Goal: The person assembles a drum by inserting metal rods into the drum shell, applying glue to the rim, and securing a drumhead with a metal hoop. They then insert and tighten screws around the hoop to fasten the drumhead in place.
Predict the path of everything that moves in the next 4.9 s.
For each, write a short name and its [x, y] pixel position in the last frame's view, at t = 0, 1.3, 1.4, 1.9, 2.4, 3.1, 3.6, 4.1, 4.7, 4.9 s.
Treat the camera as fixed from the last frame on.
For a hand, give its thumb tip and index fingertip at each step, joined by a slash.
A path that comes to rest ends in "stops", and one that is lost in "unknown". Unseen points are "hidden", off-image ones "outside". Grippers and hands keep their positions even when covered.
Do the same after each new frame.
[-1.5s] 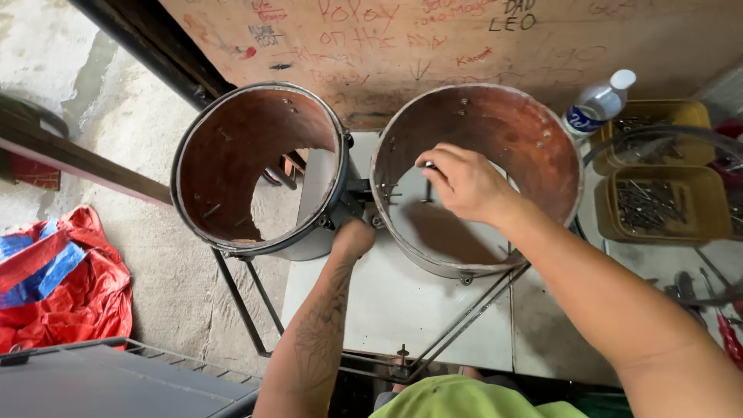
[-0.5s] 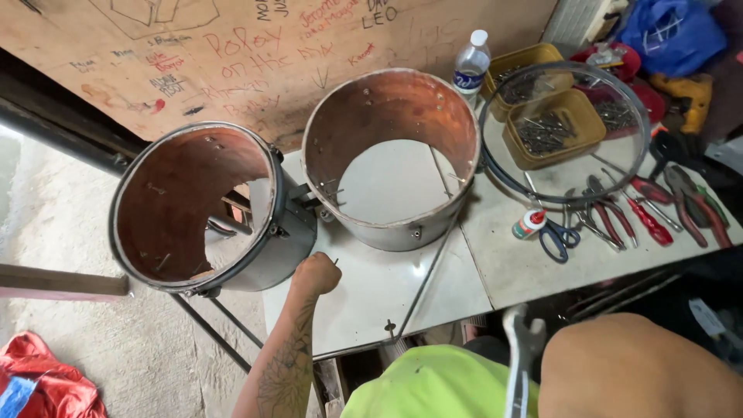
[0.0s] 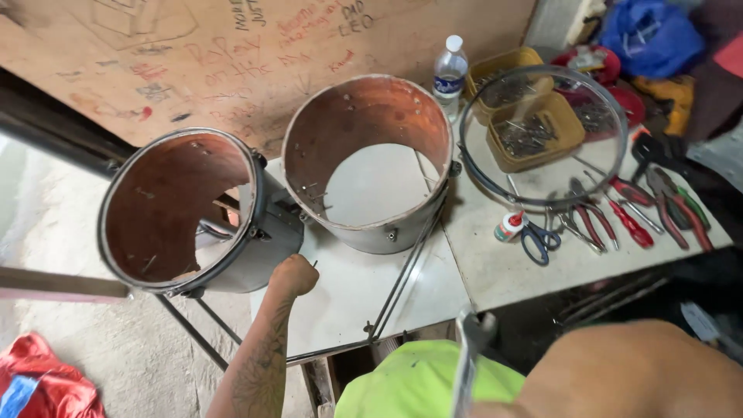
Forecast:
open-end steel wrench: [469, 360] [363, 206] [357, 196] [417, 212] [429, 226] [379, 158] [405, 168] [413, 168] [422, 168] [423, 161]
slim metal bolt-driver tool: [315, 264] [492, 231] [478, 212] [464, 215] [463, 206] [435, 182] [438, 180] [439, 180] hidden hidden
left hand: [304, 274]/[297, 272] [356, 221]/[358, 214] [348, 206]/[350, 198] [408, 223]/[416, 209] [412, 239]/[415, 235] [376, 163]/[383, 158] [388, 174]/[394, 182] [402, 173]/[405, 178] [448, 168]/[440, 180] [444, 174]/[432, 175]
right hand: [370, 390]/[407, 400] [479, 232]/[477, 226] [463, 213]/[461, 201] [446, 204]/[446, 208] [491, 163]/[470, 187] [431, 186]/[419, 167] [433, 185]/[426, 161] [436, 184]/[428, 163] [447, 185]/[446, 172] [446, 184]/[449, 173]

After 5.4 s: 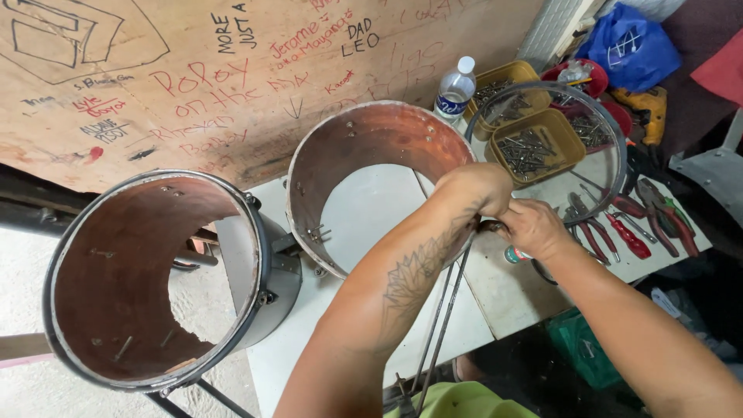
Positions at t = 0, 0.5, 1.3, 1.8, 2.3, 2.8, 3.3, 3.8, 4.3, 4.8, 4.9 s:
open-end steel wrench: hidden hidden [465, 198] [477, 206] [490, 215] [470, 238] [466, 245] [459, 254] [420, 217] [442, 218] [444, 219]
left hand: [500, 226]/[475, 210] [500, 217]/[478, 211] [473, 210]/[466, 207] [470, 197]/[464, 209] [500, 218]/[487, 223] [477, 235]/[466, 241] [464, 261]/[459, 254] [454, 272]/[446, 258] [423, 227]/[410, 236] [444, 200]/[433, 210] [451, 198]/[437, 207]
right hand: [497, 227]/[503, 218] [497, 226]/[506, 223] [480, 227]/[477, 206] [480, 228]/[476, 205] [492, 219]/[484, 204] [487, 224]/[473, 207] [480, 227]/[470, 209] [478, 229]/[473, 208] [485, 238]/[489, 207] [465, 264]/[465, 251] [466, 269]/[465, 252]

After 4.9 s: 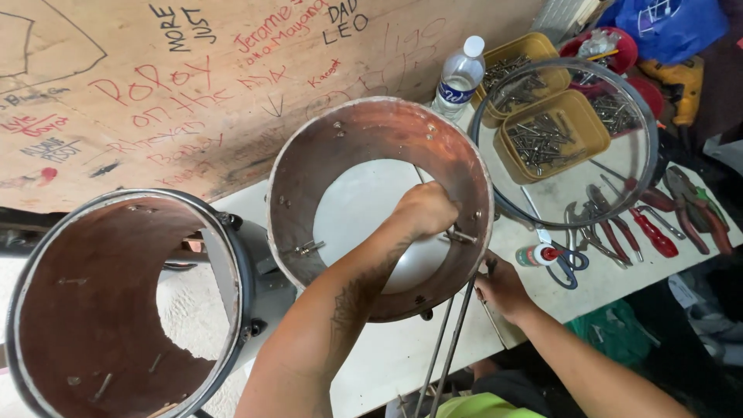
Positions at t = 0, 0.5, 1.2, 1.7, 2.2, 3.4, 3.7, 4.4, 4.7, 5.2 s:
left hand: [457, 206]/[442, 214] [465, 199]/[449, 202] [473, 207]/[462, 216] [471, 236]/[462, 242] [471, 230]/[452, 235] [470, 188]/[454, 203] [464, 182]/[446, 192] [456, 185]/[447, 197] [454, 183]/[444, 194] [455, 179]/[448, 178]
right hand: [473, 274]/[472, 253] [472, 278]/[470, 255] [468, 276]/[463, 274] [460, 271]/[462, 274] [459, 273]/[459, 258] [462, 273]/[458, 273] [464, 275]/[459, 273] [459, 267]/[461, 271] [459, 265]/[456, 250] [456, 261]/[454, 256]

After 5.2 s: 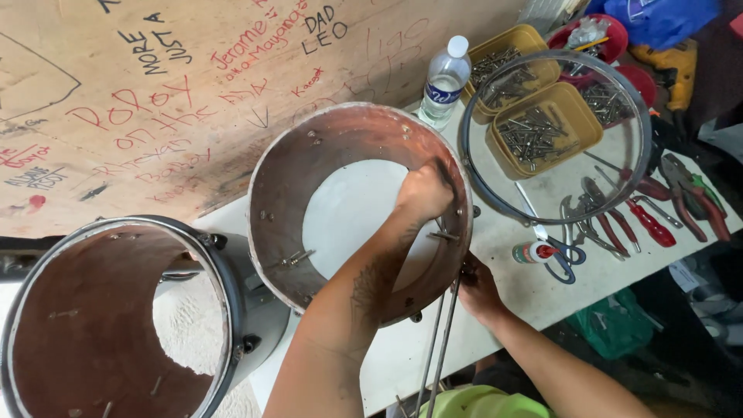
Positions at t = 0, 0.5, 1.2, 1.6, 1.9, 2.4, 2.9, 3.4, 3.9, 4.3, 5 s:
open-end steel wrench: [440, 222] [448, 200] [433, 217] [435, 260] [555, 295] [656, 272] [639, 208] [632, 219] stops
slim metal bolt-driver tool: hidden hidden [490, 316] [507, 326] [543, 352] [663, 291] hidden hidden hidden hidden hidden
small glue bottle with red nozzle: [532, 252] [532, 252] [532, 252] [532, 252] [532, 252] [532, 252] [532, 252] [533, 240] [495, 221] [501, 195] [496, 318]
left hand: [446, 185]/[440, 183] [452, 199]/[447, 196] [421, 199]/[426, 190] [432, 270]/[452, 243] [568, 383]/[596, 374] [595, 348]/[592, 330] [529, 379]/[519, 362] [529, 372]/[516, 358] [529, 369]/[521, 355] [508, 417]/[496, 398] [527, 387]/[504, 351]
right hand: [450, 267]/[448, 262] [448, 266]/[448, 262] [455, 260]/[465, 234] [487, 289]/[484, 273] [542, 280]/[509, 282] [658, 262]/[652, 251] [656, 196]/[653, 187] [546, 266]/[546, 223] [511, 258]/[511, 235] [473, 217]/[468, 191] [519, 342]/[518, 255]

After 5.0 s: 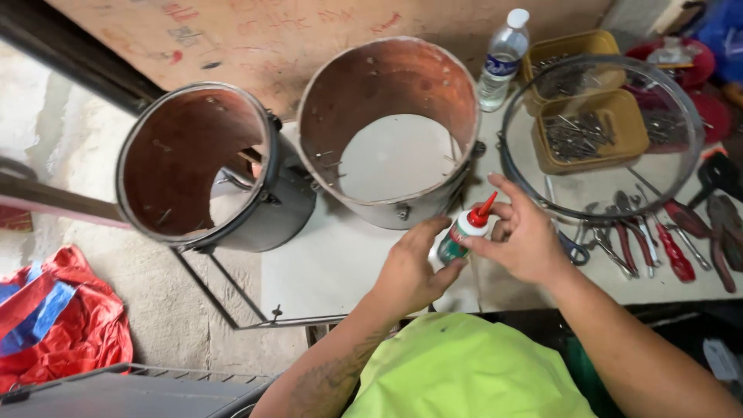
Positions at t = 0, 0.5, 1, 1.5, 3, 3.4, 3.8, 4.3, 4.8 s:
small glue bottle with red nozzle: [462, 235] [292, 231] [291, 209] [288, 203] [340, 240] [365, 233] [364, 232] [366, 229] [368, 225]
left hand: [455, 262]/[446, 225] [300, 247]/[279, 222] [286, 228]/[275, 202] [281, 224]/[275, 197] [338, 261]/[329, 232] [362, 251]/[358, 225] [357, 248]/[358, 223] stops
right hand: [468, 245]/[495, 178] [387, 273]/[387, 247] [388, 274]/[392, 255] [388, 274]/[393, 257] [421, 255]/[419, 232] [427, 257]/[418, 230] stops

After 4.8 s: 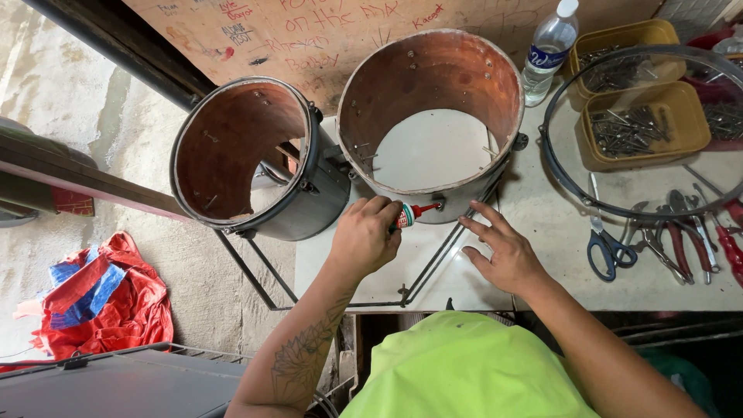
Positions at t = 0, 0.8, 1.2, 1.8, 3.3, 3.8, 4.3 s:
pair of drum shells on a metal frame: [355, 142] [355, 142] [355, 142] [355, 142] [355, 142] [358, 156] [340, 198]
small glue bottle with red nozzle: [404, 216] [473, 224] [586, 162] [577, 148] [587, 146] [629, 160] [606, 162]
left hand: [394, 234]/[399, 209] [470, 242]/[460, 217] [426, 264]/[419, 246] [420, 271]/[408, 254] [438, 266]/[424, 244] [467, 274]/[446, 263] [398, 332]/[378, 335]
right hand: [466, 249]/[459, 221] [462, 256]/[485, 208] [582, 181]/[594, 142] [581, 166]/[579, 127] [587, 167]/[588, 127] [619, 178]/[630, 140] [612, 178]/[603, 146]

